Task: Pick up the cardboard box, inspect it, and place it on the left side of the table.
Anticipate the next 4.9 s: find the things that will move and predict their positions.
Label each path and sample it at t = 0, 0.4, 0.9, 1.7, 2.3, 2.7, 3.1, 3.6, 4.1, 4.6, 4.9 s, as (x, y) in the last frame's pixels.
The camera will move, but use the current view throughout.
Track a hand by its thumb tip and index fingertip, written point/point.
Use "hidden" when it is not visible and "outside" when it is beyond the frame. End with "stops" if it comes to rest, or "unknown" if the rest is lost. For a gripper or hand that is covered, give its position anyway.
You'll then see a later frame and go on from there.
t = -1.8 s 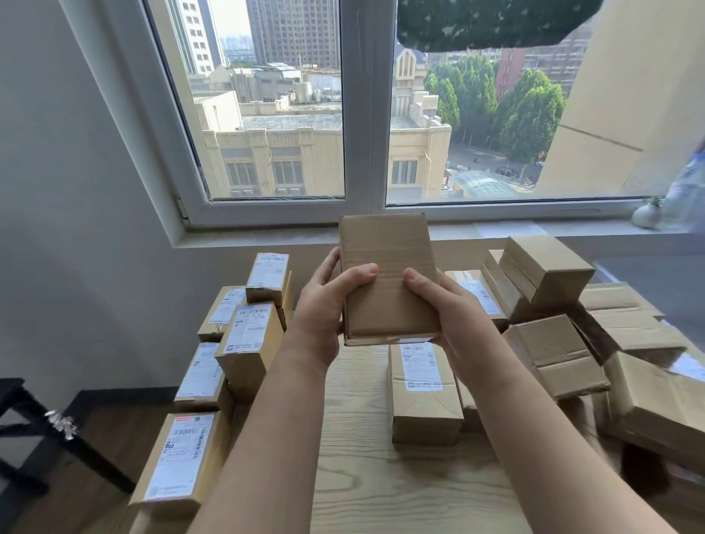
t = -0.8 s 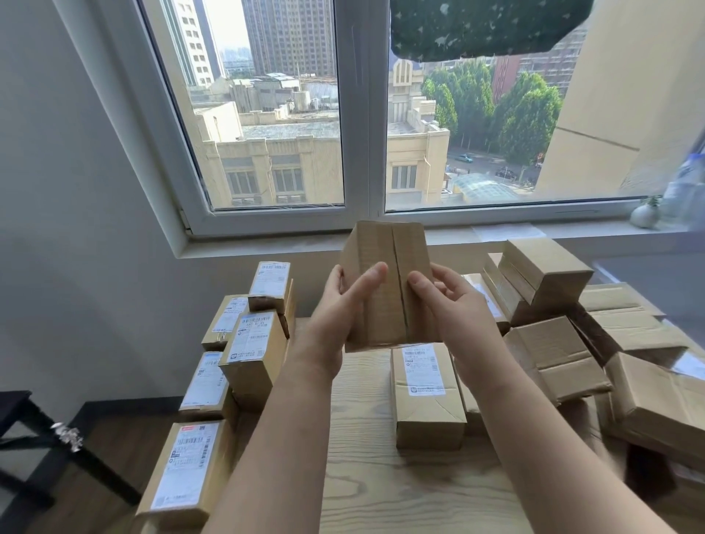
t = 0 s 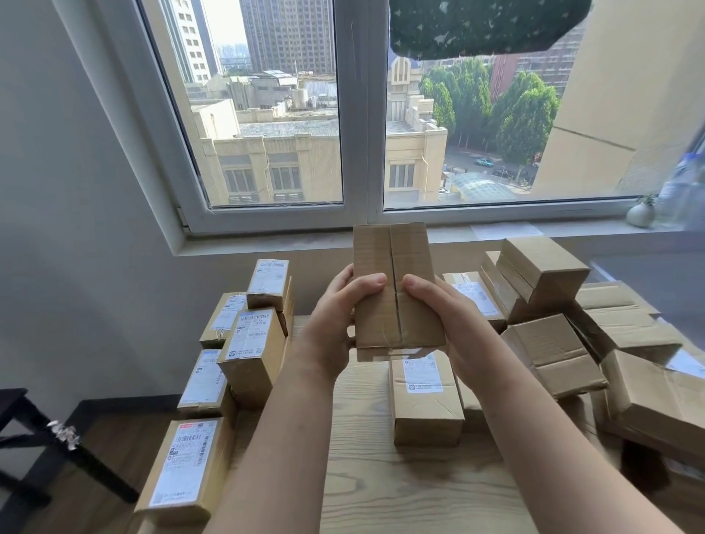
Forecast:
small cardboard box with blue-marked label: (395, 291) (384, 281) (391, 279) (397, 296) (401, 286) (402, 289) (390, 294) (423, 263) (390, 263) (395, 274) (397, 275)
left hand: (386, 280)/(386, 272) (372, 268)/(383, 271) (348, 263)/(366, 271) (391, 322)/(365, 259) (385, 266)/(380, 248) (384, 268)/(376, 249) (360, 256)/(385, 268) (405, 262)/(375, 227) (370, 251)/(378, 242) (392, 258)/(384, 253) (389, 258)/(386, 253)
right hand: (406, 281)/(392, 273) (426, 258)/(401, 281) (411, 277)/(424, 260) (430, 248)/(407, 274) (414, 252)/(417, 246) (413, 263)/(418, 256) (389, 280)/(404, 243) (437, 249)/(442, 243) (409, 268)/(414, 233) (400, 277)/(399, 257) (402, 282)/(400, 265)

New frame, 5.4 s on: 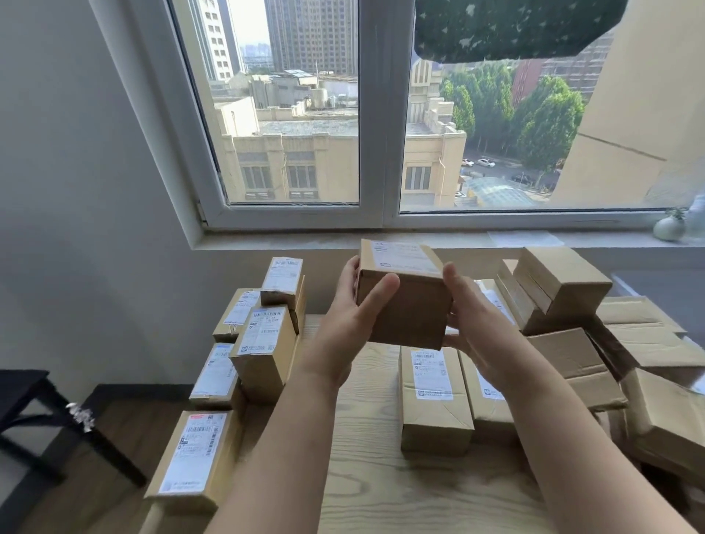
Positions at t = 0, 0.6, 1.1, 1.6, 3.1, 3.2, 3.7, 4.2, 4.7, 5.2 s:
small cardboard box with blue-marked label: (403, 293) (265, 341) (172, 429) (174, 437) (187, 431) stops
larger cardboard box with yellow-marked label: (435, 396) (435, 396) (435, 396) (435, 396) (430, 393) (431, 393) (413, 418) (418, 399) (393, 315) (399, 294)
left hand: (398, 275)/(376, 254) (238, 349)/(237, 317) (142, 429)/(149, 408) (145, 434)/(158, 421) (406, 416)/(411, 411) (409, 420)/(415, 418) (387, 422)/(378, 434) (388, 385)/(387, 396) (381, 306)/(374, 306) (379, 289)/(380, 284)
right hand: (441, 266)/(421, 281) (282, 347)/(292, 332) (184, 442)/(188, 427) (183, 443)/(194, 426) (464, 424)/(469, 416) (462, 427)/(465, 421) (434, 420)/(451, 432) (426, 393)/(439, 401) (412, 309)/(419, 308) (412, 297)/(413, 282)

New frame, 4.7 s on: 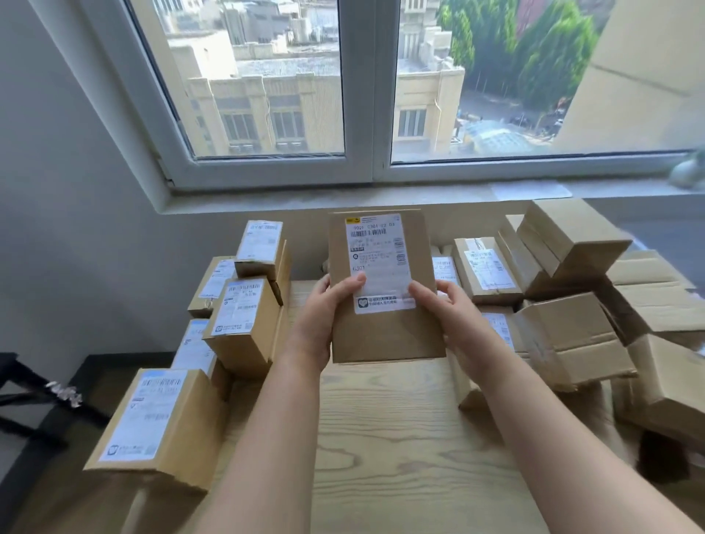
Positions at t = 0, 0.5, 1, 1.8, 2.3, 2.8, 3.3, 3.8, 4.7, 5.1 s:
larger cardboard box with yellow-marked label: (384, 286) (389, 264) (395, 256) (419, 275) (414, 277) (416, 251) (417, 265) (415, 267) (422, 260) (424, 269)
left hand: (369, 280)/(362, 277) (365, 263)/(367, 254) (362, 256)/(371, 257) (400, 253)/(391, 232) (398, 272)/(394, 247) (375, 234)/(416, 251) (385, 217)/(382, 232) (399, 249)/(374, 223) (372, 246)/(385, 249) (403, 228)/(383, 231)
right hand: (406, 285)/(414, 278) (406, 272)/(408, 251) (457, 241)/(428, 254) (426, 256)/(424, 242) (416, 256)/(417, 249) (473, 227)/(436, 254) (438, 249)/(458, 230) (425, 257)/(443, 226) (477, 230)/(448, 242) (439, 244)/(434, 235)

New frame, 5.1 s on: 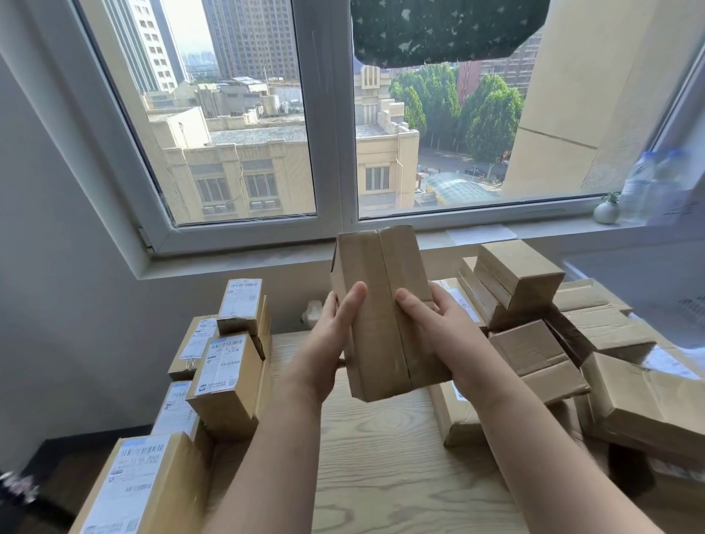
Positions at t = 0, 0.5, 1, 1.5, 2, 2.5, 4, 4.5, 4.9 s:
larger cardboard box with yellow-marked label: (390, 312) (380, 312) (391, 313) (386, 327) (392, 319) (394, 304) (399, 284) (378, 301) (375, 293)
left hand: (367, 279)/(354, 281) (368, 303)/(358, 284) (382, 299)/(333, 267) (348, 281)/(358, 287) (381, 331)/(355, 268) (386, 344)/(348, 257) (378, 280)/(356, 265) (338, 274)/(366, 299) (337, 269)/(354, 286)
right hand: (398, 289)/(394, 282) (386, 296)/(385, 281) (426, 241)/(407, 266) (445, 249)/(416, 280) (432, 240)/(415, 263) (400, 272)/(426, 237) (421, 268)/(412, 280) (380, 322)/(402, 268) (379, 319)/(396, 274)

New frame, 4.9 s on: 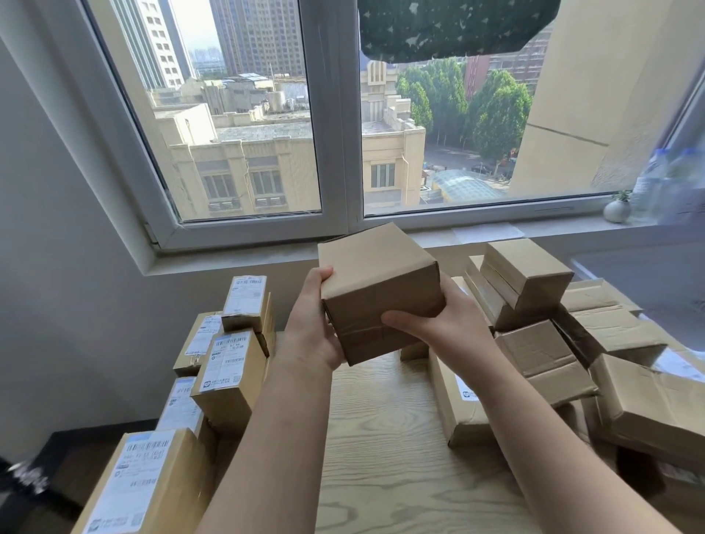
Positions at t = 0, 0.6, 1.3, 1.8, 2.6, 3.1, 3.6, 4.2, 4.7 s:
larger cardboard box with yellow-marked label: (380, 292) (386, 277) (384, 285) (396, 283) (366, 324) (325, 353) (318, 353) (298, 343) (296, 341)
left hand: (342, 267)/(359, 284) (349, 253)/(337, 257) (362, 270)/(349, 262) (362, 262)/(370, 280) (338, 329)/(329, 329) (307, 362)/(299, 371) (297, 363)/(295, 378) (283, 376)/(288, 383) (332, 363)/(338, 363)
right hand: (384, 318)/(402, 272) (406, 294)/(432, 265) (412, 290)/(398, 294) (428, 287)/(402, 296) (376, 320)/(393, 319) (336, 354)/(338, 352) (330, 350)/(332, 353) (317, 345)/(317, 341) (370, 323)/(369, 325)

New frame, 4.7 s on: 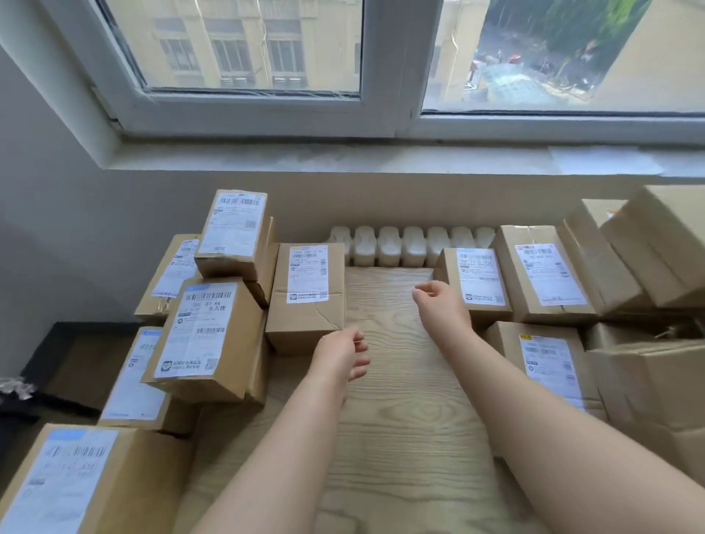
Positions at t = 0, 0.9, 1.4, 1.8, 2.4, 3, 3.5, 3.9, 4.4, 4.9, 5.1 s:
small cardboard box with blue-marked label: (474, 284) (478, 282) (453, 295) (445, 285) (460, 286) (430, 359) (357, 354) (404, 362) (429, 433) (401, 393) (403, 344)
left hand: (357, 337)/(365, 341) (460, 299)/(451, 291) (436, 320)/(424, 308) (432, 298)/(418, 297) (463, 289)/(423, 280) (402, 347)/(411, 315) (284, 354)/(348, 313) (305, 288)/(348, 266) (398, 422)/(413, 332) (363, 411)/(389, 289) (322, 356)/(411, 335)
right hand: (418, 288)/(414, 286) (511, 305)/(502, 279) (485, 304)/(488, 301) (469, 292)/(475, 281) (503, 310)/(518, 269) (466, 446)/(471, 317) (571, 376)/(464, 349) (465, 424)/(514, 303) (492, 523)/(438, 388) unknown

